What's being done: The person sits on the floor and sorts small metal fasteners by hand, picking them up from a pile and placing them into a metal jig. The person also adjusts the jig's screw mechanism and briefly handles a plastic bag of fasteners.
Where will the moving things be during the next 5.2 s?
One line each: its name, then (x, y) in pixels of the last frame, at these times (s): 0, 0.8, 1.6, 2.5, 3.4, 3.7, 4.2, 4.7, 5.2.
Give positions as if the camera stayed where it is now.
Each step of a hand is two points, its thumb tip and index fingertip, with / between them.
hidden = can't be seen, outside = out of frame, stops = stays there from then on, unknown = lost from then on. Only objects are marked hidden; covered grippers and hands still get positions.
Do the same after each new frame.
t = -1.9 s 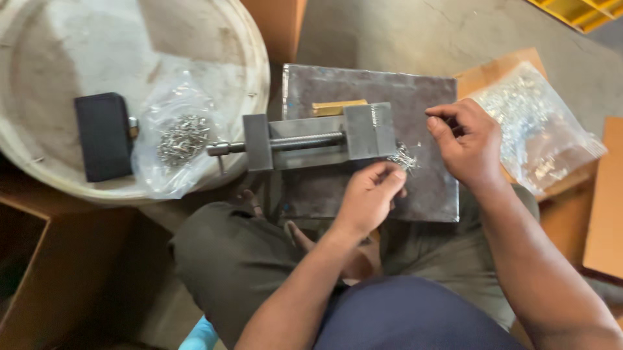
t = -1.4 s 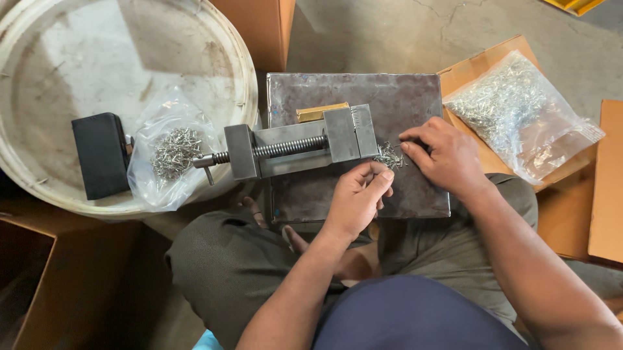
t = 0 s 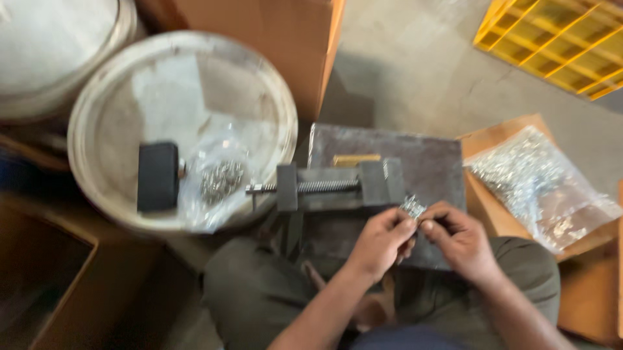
small silver metal pin: (419, 223) (384, 178) (383, 175) hidden hidden hidden hidden hidden hidden
small silver metal pin: hidden hidden hidden hidden (415, 220) (412, 218) (384, 172) (379, 173) hidden
left hand: (411, 223)/(412, 232) (415, 225)/(415, 231) (417, 226)/(417, 232) (397, 214)/(401, 220) (408, 221)/(409, 217) (404, 212)/(408, 228) (408, 217)/(410, 225) (410, 220)/(412, 228) (396, 212)/(401, 219)
right hand: (425, 225)/(423, 224) (393, 178)/(395, 174) (390, 177)/(391, 171) (418, 189)/(416, 181) (427, 219)/(422, 220) (419, 225)/(418, 217) (395, 173)/(396, 169) (389, 173)/(388, 166) (425, 188)/(425, 182)

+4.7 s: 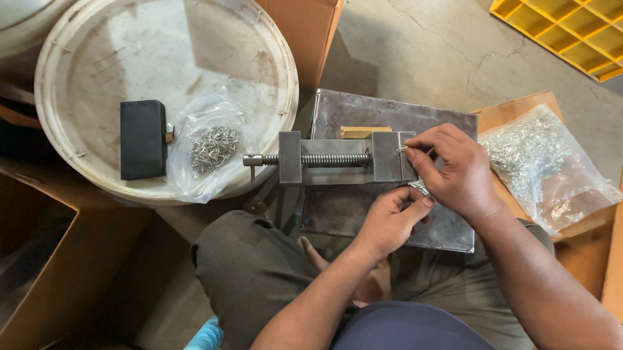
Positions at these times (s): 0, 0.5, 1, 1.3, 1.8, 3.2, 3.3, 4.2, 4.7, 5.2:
small silver metal pin: hidden hidden (427, 182) (428, 183) (425, 181) (438, 201) (436, 201) (407, 149) (405, 149) hidden
left hand: (428, 201)/(428, 210) (412, 192)/(417, 199) (414, 191)/(416, 197) (415, 192)/(416, 199) (415, 192)/(416, 198) (434, 202)/(437, 208) (432, 200)/(435, 210) (427, 199)/(430, 205) (429, 200)/(431, 205) (416, 195)/(420, 202)
right hand: (413, 150)/(413, 142) (447, 168)/(447, 162) (433, 185)/(438, 181) (434, 187)/(439, 181) (430, 184)/(435, 179) (447, 199)/(443, 201) (445, 200)/(440, 200) (415, 150)/(416, 145) (411, 152)/(411, 144) (443, 168)/(443, 160)

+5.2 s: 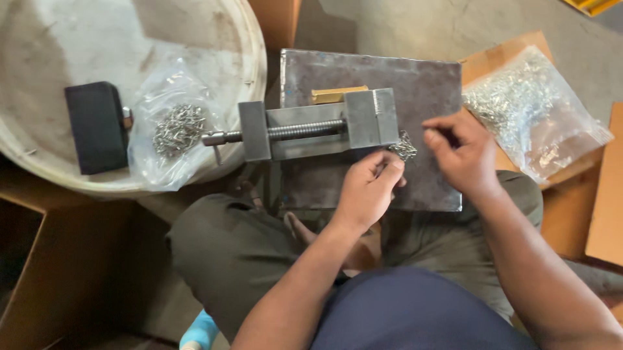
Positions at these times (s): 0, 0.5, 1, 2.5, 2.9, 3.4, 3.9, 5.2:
small silver metal pin: hidden (414, 145) (414, 151) (414, 166) (415, 146) (387, 129) (383, 132) hidden
left hand: (399, 164)/(404, 171) (413, 168)/(408, 168) (413, 168)/(407, 174) (408, 162)/(410, 182) (396, 160)/(402, 174) (400, 164)/(399, 173) (396, 164)/(400, 167) (398, 159)/(393, 165)
right hand: (428, 132)/(427, 123) (420, 150)/(423, 142) (421, 155)/(425, 151) (418, 178)/(421, 162) (422, 144)/(424, 134) (398, 131)/(397, 121) (393, 135)/(390, 125) (417, 142)/(420, 136)

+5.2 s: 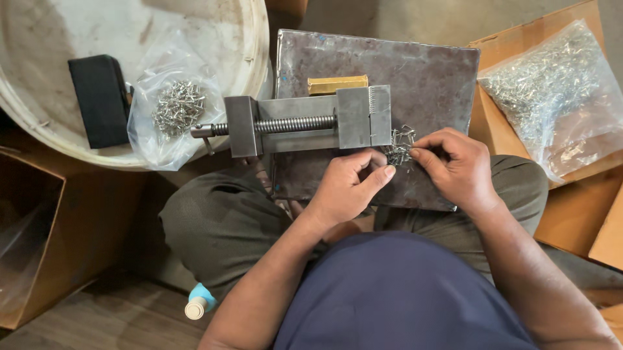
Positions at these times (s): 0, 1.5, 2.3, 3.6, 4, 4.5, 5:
small silver metal pin: (409, 149) (394, 171) (399, 144) (392, 170) (376, 132) hidden hidden
right hand: (416, 152)/(421, 146) (404, 177)/(399, 168) (407, 150)/(411, 144) (399, 173)/(400, 165) (389, 135)/(389, 127) (400, 124)/(398, 115) (405, 173)/(409, 165)

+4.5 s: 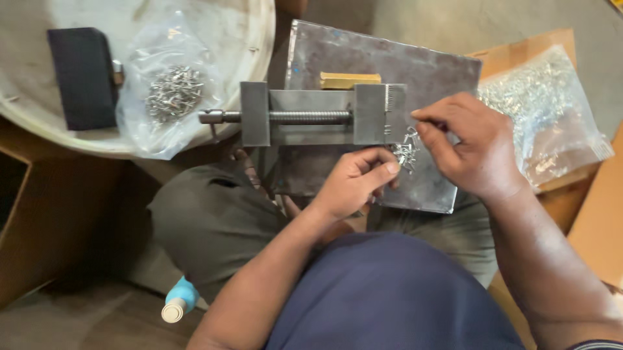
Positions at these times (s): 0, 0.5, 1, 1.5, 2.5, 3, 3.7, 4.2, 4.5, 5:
small silver metal pin: hidden (411, 168) (408, 168) (408, 174) (399, 131) hidden hidden hidden hidden hidden
small silver metal pin: hidden hidden hidden hidden hidden hidden (400, 173) (415, 172) stops
left hand: (395, 167)/(396, 175) (398, 168)/(399, 173) (401, 169)/(399, 175) (404, 174)/(403, 185) (397, 166)/(405, 176) (392, 158)/(402, 172) (389, 161)/(392, 170) (402, 167)/(406, 163) (410, 175)/(414, 169) (410, 176)/(410, 175)
right hand: (423, 125)/(422, 115) (416, 174)/(421, 167) (414, 171)/(421, 167) (413, 177)/(418, 170) (411, 134)/(413, 127) (424, 136)/(424, 127) (404, 179)/(405, 172) (415, 175)/(418, 174) (424, 163)/(419, 168) (421, 166)/(415, 167)

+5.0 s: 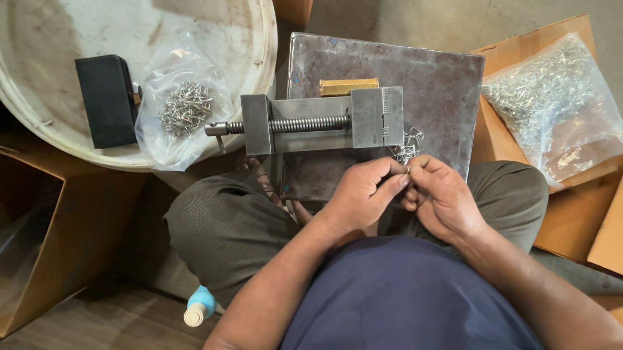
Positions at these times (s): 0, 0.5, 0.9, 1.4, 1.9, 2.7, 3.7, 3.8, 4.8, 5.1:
small silver metal pin: (409, 172) (403, 185) (410, 145) (385, 130) hidden hidden hidden hidden hidden hidden
small silver metal pin: hidden hidden hidden hidden hidden hidden (415, 138) (416, 138) (409, 169) (406, 175)
left hand: (405, 179)/(406, 178) (401, 191)/(396, 199) (397, 176)/(399, 177) (401, 185)/(401, 181) (398, 178)/(400, 175) (403, 183)/(400, 185) (401, 183)/(400, 177) (401, 182)/(401, 177) (400, 174)/(405, 166) (402, 181)/(404, 188)
right hand: (419, 168)/(413, 170) (411, 190)/(411, 185) (419, 152)/(423, 145) (395, 135)/(396, 126) (434, 121)/(431, 106) (389, 148)/(400, 129) (421, 140)/(427, 135) (421, 140)/(428, 137) (419, 177)/(420, 167) (413, 182)/(416, 168)

